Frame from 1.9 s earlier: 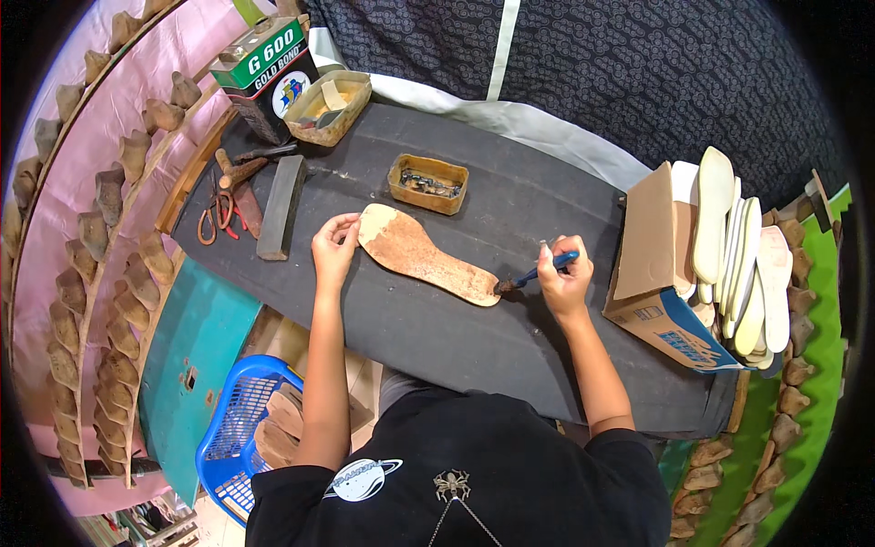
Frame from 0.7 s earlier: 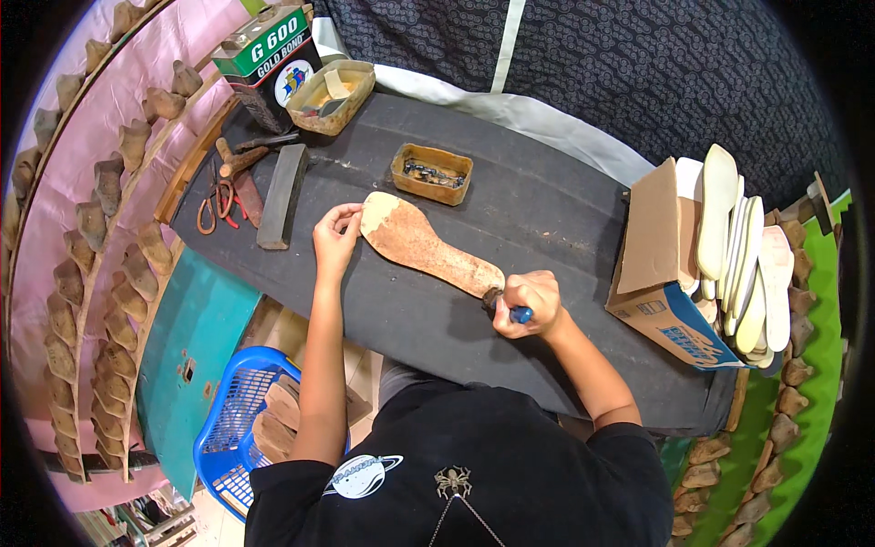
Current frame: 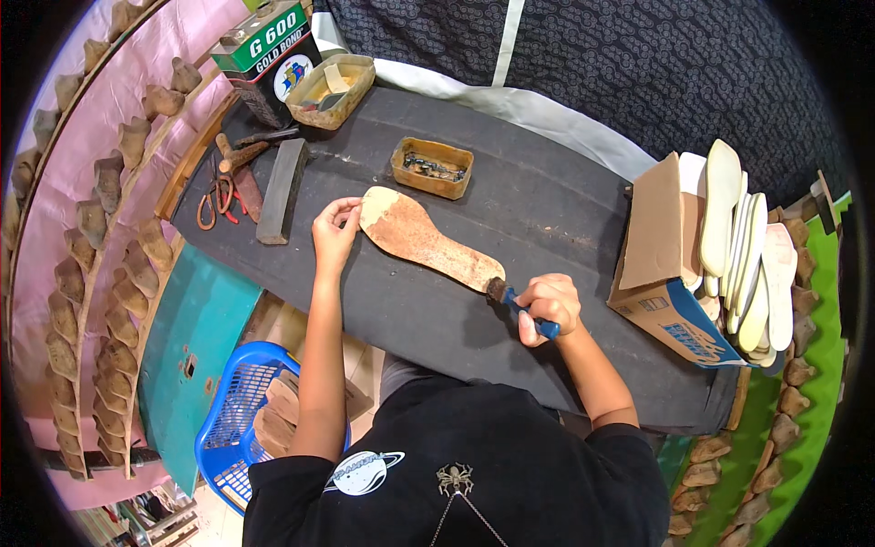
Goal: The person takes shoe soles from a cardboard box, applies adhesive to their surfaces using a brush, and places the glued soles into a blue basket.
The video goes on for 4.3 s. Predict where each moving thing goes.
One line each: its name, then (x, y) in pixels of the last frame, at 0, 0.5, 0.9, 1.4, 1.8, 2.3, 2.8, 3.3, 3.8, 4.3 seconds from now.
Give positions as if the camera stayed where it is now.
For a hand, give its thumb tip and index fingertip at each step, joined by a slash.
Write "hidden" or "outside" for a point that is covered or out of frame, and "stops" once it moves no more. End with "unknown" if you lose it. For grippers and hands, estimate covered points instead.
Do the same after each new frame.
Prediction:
tan shoe sole: (427, 243) (427, 244) (427, 244) (424, 241) (423, 240) (420, 239) (409, 242) (391, 247) (306, 280) (226, 435)
blue-handled glue brush: (521, 308) (540, 286) (544, 275) (535, 224) (454, 158) (455, 163) (462, 167) stops
right hand: (520, 305)/(535, 311) (546, 277)/(554, 278) (554, 261)/(559, 262) (557, 197)/(559, 202) (463, 145)/(471, 145) (476, 147)/(481, 144) (460, 124)/(471, 111) (355, 180)/(362, 187) (288, 190)/(292, 196) (207, 305)/(213, 304)

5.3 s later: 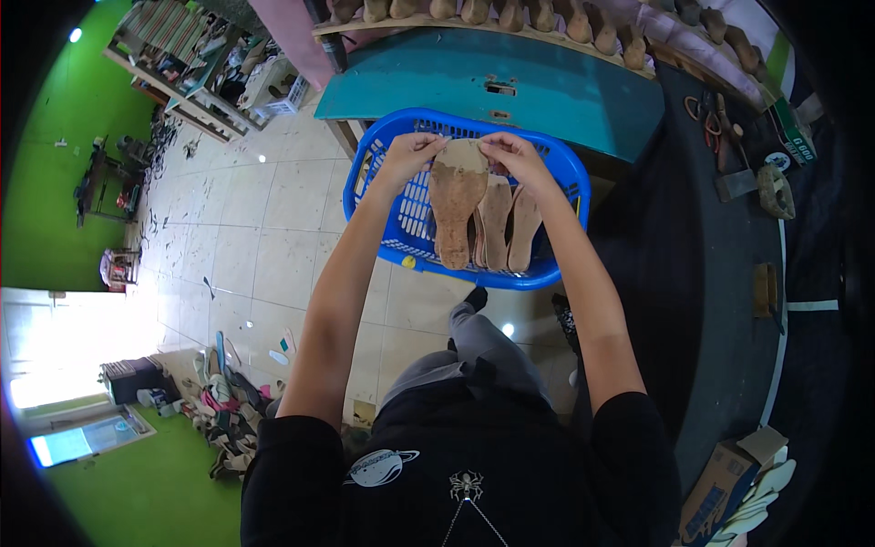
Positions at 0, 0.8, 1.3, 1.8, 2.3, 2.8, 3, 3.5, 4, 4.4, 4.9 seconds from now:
left hand: (446, 141)/(447, 144) (444, 167)/(445, 171) (449, 177)/(449, 180) (458, 179)/(454, 183) (463, 198)/(466, 197) (555, 238)/(564, 238) (616, 305)/(623, 306) (698, 444)/(703, 443) (742, 487)/(759, 473) (778, 475)/(790, 456) (785, 481)/(800, 449)
right hand: (483, 147)/(481, 147) (489, 166)/(487, 166) (511, 191)/(508, 186) (506, 192)/(504, 187) (509, 226)/(511, 219) (575, 292)/(583, 285) (617, 359)/(626, 353) (672, 488)/(680, 485) (716, 511)/(721, 510) (754, 478)/(750, 499) (754, 474)/(751, 492)

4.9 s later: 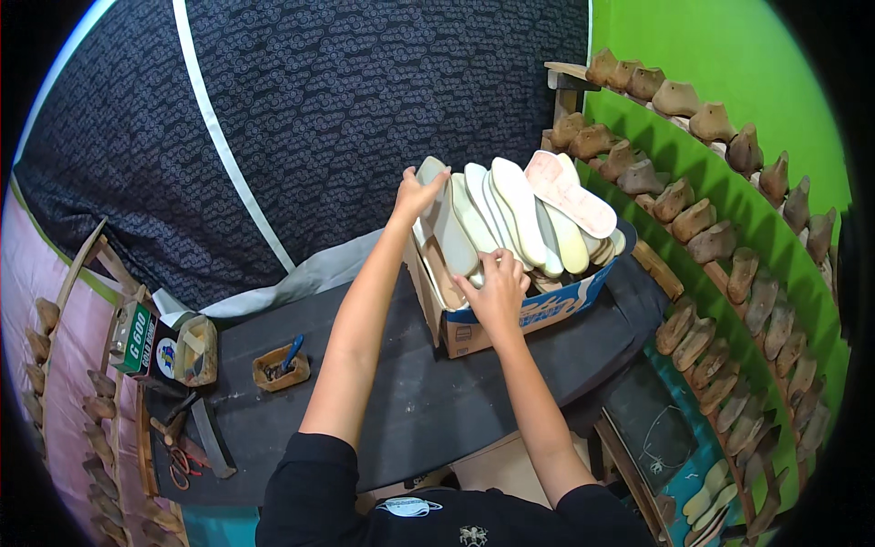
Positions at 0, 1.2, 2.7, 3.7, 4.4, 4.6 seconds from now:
blue-handled glue brush: (290, 356) hidden (280, 350) (273, 339) (299, 349) (303, 379)
shoe sole with red print: (446, 219) (280, 380) (307, 413) (308, 417) (314, 431) (314, 434)
left hand: (448, 174)/(408, 168) (259, 400)/(195, 386) (259, 431)/(265, 423) (260, 433)/(267, 426) (271, 449)/(280, 453) (275, 456)/(283, 458)
right hand: (461, 278)/(482, 258) (371, 382)/(364, 325) (279, 338)/(280, 333) (274, 324)/(273, 326) (321, 313)/(319, 328) (318, 335)/(317, 351)

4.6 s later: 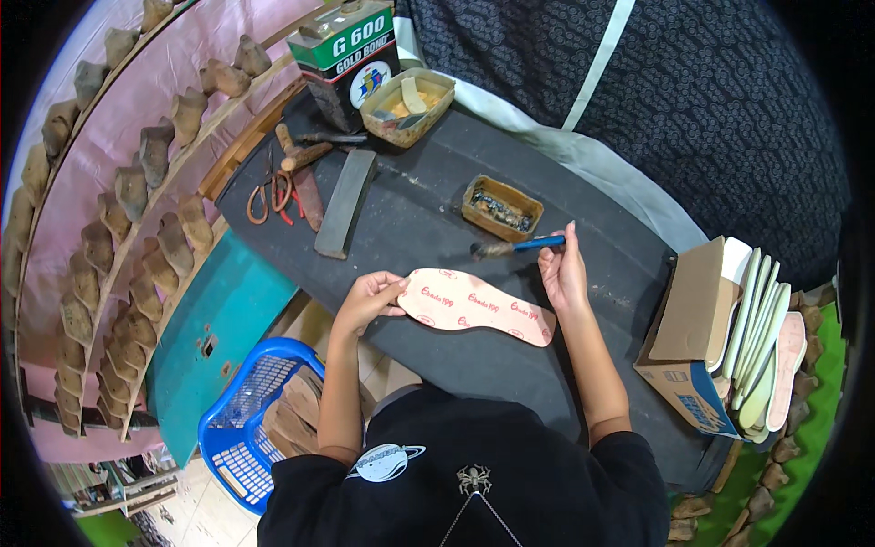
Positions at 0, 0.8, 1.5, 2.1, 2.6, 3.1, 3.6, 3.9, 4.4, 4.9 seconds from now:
blue-handled glue brush: (521, 246) (466, 265) (472, 238) (522, 255) (507, 256) (458, 223) (498, 270) (459, 240) (471, 238) (480, 308)
shoe sole with red print: (474, 304) (477, 307) (472, 290) (467, 283) (466, 285) (470, 284) (469, 285) (468, 286) (471, 285) (462, 282)
left hand: (406, 280)/(408, 287) (407, 289)/(409, 291) (409, 258)/(411, 260) (417, 230)/(417, 230) stops
right hand: (574, 225)/(557, 236) (473, 237)/(477, 240) (486, 212)/(496, 211) (527, 223)/(538, 230) (509, 228)/(522, 232) (459, 204)/(480, 200) (492, 243)/(508, 234) (459, 227)/(479, 222) (458, 227)/(475, 218) (468, 293)/(485, 291)

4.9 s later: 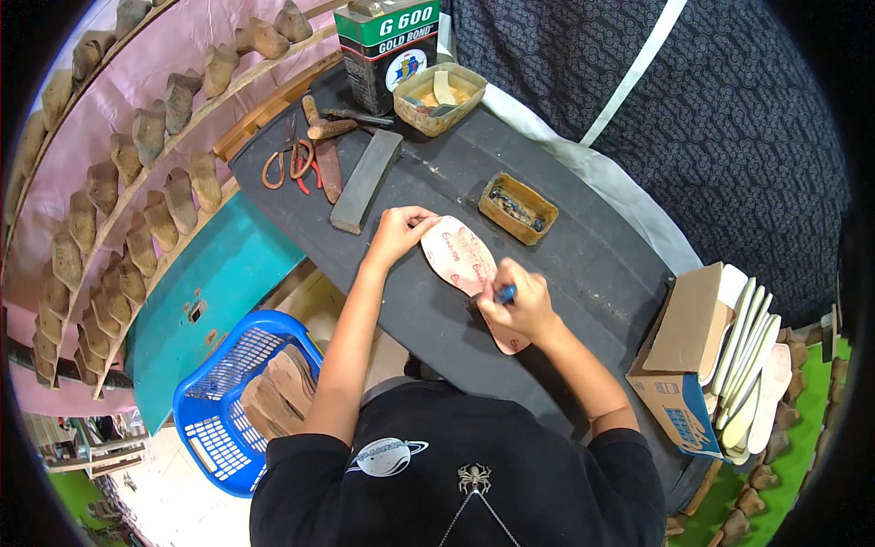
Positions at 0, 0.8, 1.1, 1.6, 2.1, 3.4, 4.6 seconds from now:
blue-handled glue brush: (495, 297) (527, 300) (508, 307) (508, 289) (540, 299) (538, 188) (540, 259)
left hand: (435, 221)/(433, 218) (437, 220)/(434, 218) (438, 220)/(436, 217) (437, 220)/(435, 217) (435, 217)/(434, 216) (443, 197)/(442, 196) (441, 199)/(444, 197)
right hand: (485, 281)/(502, 281) (523, 275)/(539, 277) (507, 294)/(524, 301) (508, 278)/(528, 281) (543, 278)/(560, 284) (549, 164)/(561, 171) (543, 241)/(559, 245)

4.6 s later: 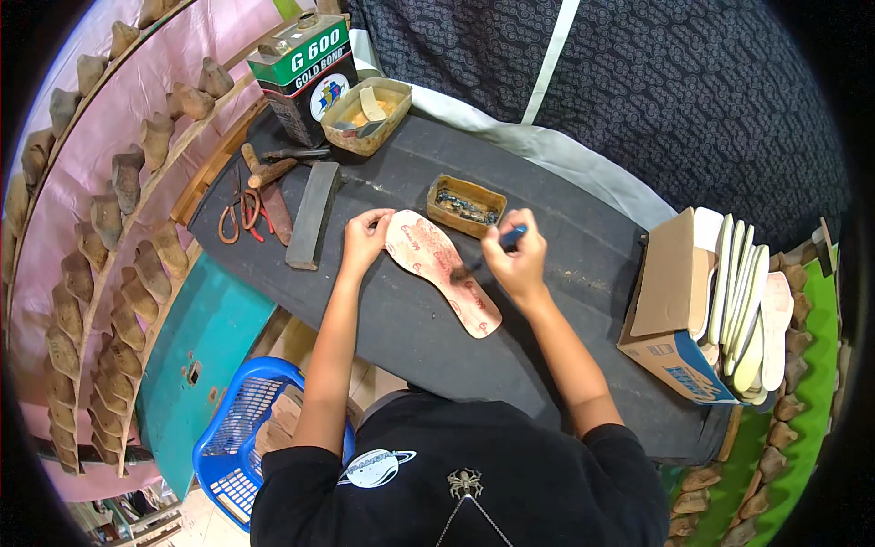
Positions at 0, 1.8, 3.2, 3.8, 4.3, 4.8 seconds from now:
blue-handled glue brush: (488, 254) (487, 328) (502, 287) (533, 326) (491, 200) (496, 210)
left hand: (387, 217)/(389, 213) (387, 216)/(389, 213) (386, 218)/(388, 216) (387, 216)/(390, 213) (381, 218)/(382, 215) (371, 210)/(374, 204)
right hand: (487, 235)/(505, 236) (492, 317)/(510, 316) (497, 273)/(516, 272) (543, 301)/(559, 305) (494, 185)/(505, 187) (545, 197)/(544, 195)

